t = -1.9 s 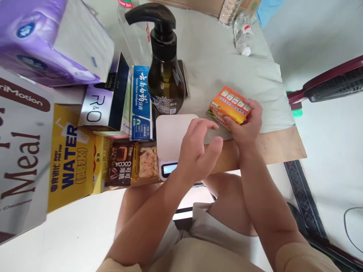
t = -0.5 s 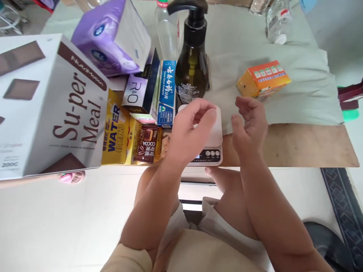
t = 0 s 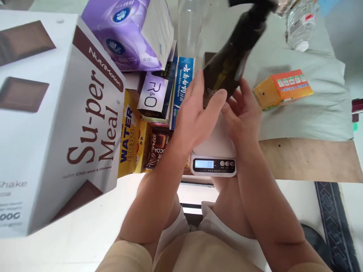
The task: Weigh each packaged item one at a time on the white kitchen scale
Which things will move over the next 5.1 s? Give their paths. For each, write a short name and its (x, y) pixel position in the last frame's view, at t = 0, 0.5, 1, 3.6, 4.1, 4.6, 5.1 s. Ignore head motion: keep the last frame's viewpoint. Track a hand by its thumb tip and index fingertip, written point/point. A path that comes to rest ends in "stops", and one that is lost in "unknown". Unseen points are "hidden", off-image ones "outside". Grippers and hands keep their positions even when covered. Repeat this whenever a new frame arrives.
dark green pump bottle: (230, 60) (289, 73) (269, 95) outside outside outside outside
left hand: (218, 92)/(221, 73) (230, 122)/(252, 93) (216, 127)/(216, 104) outside outside outside (204, 135)/(202, 135)
right hand: (219, 102)/(234, 76) (254, 126)/(276, 91) (274, 137)/(266, 111) outside outside (343, 169)/(341, 147) (228, 150)/(231, 134)

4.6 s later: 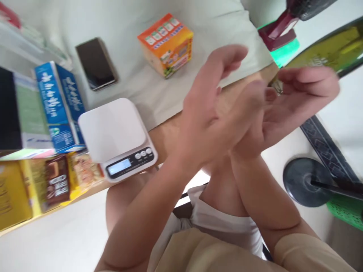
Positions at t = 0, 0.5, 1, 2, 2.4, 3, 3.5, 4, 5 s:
black and silver R&O box: (8, 110) (8, 110) (21, 132) (68, 140) (77, 147) (40, 154) (77, 139) (125, 117) (220, 99)
left hand: (282, 73)/(252, 24) outside outside (17, 202)/(68, 193) (48, 183)/(74, 193) (26, 192)/(58, 171) (92, 162)/(85, 146) (146, 166)/(139, 130) (225, 139)/(219, 112)
right hand: (226, 113)/(221, 90) (94, 159)/(55, 148) outside (98, 188)/(70, 179) (113, 185)/(102, 163) (115, 155)/(107, 130) (112, 163)/(105, 141) (157, 148)/(138, 122) (223, 114)/(225, 95)

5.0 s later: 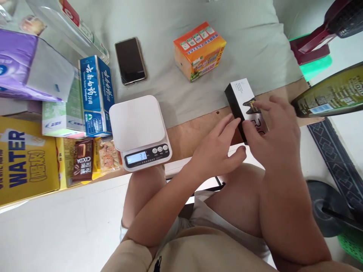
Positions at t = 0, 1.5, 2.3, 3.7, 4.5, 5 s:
black and silver R&O box: (245, 107) (247, 116) stops
purple tissue pack: (33, 66) (23, 70) (32, 75) (125, 115) (111, 114) (118, 114)
left hand: (244, 147)/(241, 120) (45, 138)/(40, 133) (41, 136)/(36, 132) (51, 130)/(59, 117) (71, 143)/(57, 110) (75, 136)/(79, 119)
right hand: (245, 122)/(250, 104) (40, 109)/outside (66, 111)/(2, 65) (155, 140)/(145, 94) unknown

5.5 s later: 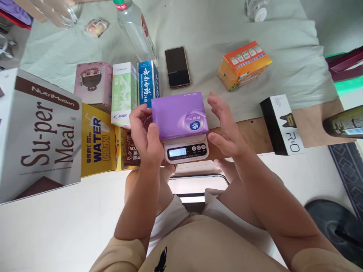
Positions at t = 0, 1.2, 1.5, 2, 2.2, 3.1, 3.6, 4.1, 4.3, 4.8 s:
purple tissue pack: (180, 116) (199, 111) (231, 99) (226, 107) (247, 100) (303, 88) (322, 95) (324, 95) (330, 95) (311, 95)
left hand: (154, 123)/(152, 107) (166, 130)/(166, 104) (176, 131)/(179, 112) (219, 144)/(219, 124) (227, 144)/(227, 122) (272, 132)/(275, 121) (329, 75)/(329, 60) (324, 77)/(335, 70) (337, 71)/(342, 64) (345, 73)/(327, 93)
right hand: (206, 139)/(204, 98) (204, 134)/(207, 97) (224, 119)/(247, 87) (220, 121)/(243, 94) (242, 118)/(269, 90) (296, 104)/(329, 81) (298, 122)/(317, 103) (297, 128)/(323, 101) (291, 127)/(316, 99) (292, 147)/(299, 119)

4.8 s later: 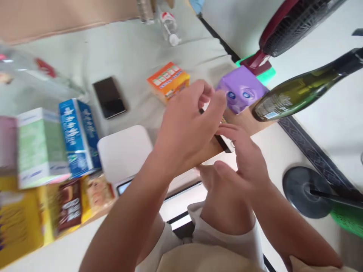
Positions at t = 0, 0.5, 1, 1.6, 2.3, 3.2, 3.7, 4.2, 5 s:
light green toothpaste box: (41, 147) (41, 147) (41, 147) (42, 148) (27, 145) (122, 153) (122, 153) (122, 153) (117, 150)
left hand: (220, 90)/(214, 108) (51, 177)/(62, 172) (16, 213)/(51, 184) (17, 194)/(12, 177) (22, 246)/(22, 189) (77, 219)/(86, 181) (75, 239)/(50, 190) (81, 227)/(83, 171) (116, 199)/(112, 158)
right hand: (213, 159)/(210, 132) (84, 187)/(81, 173) (95, 176)/(81, 163) (74, 191)/(51, 171) (64, 209)/(42, 179) (140, 175)/(132, 156) (139, 171)/(131, 156) (138, 170)/(134, 152) (136, 174)/(128, 154)

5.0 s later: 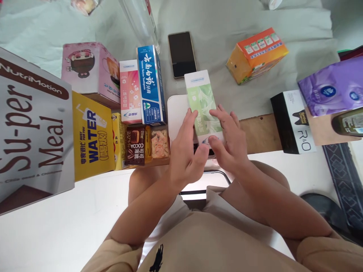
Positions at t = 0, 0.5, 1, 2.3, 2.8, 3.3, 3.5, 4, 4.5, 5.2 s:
light green toothpaste box: (203, 106) (302, 106) (318, 114) (295, 110) (295, 110) (296, 114) stops
pink toothpaste box: (130, 91) (130, 91) (130, 91) (130, 91) (130, 91) (130, 91) (130, 91) (130, 91) (129, 88) (121, 82)
left hand: (204, 149)/(200, 111) (287, 180)/(299, 134) (315, 167)/(292, 136) (337, 167)/(283, 132) (335, 165)/(283, 128) (231, 132)/(237, 105) (157, 106)/(162, 94) (147, 106)/(143, 97) (143, 100)/(137, 95) (119, 100)/(134, 99)
right hand: (209, 135)/(208, 114) (270, 153)/(302, 123) (305, 138)/(321, 127) (304, 141)/(299, 119) outside unknown

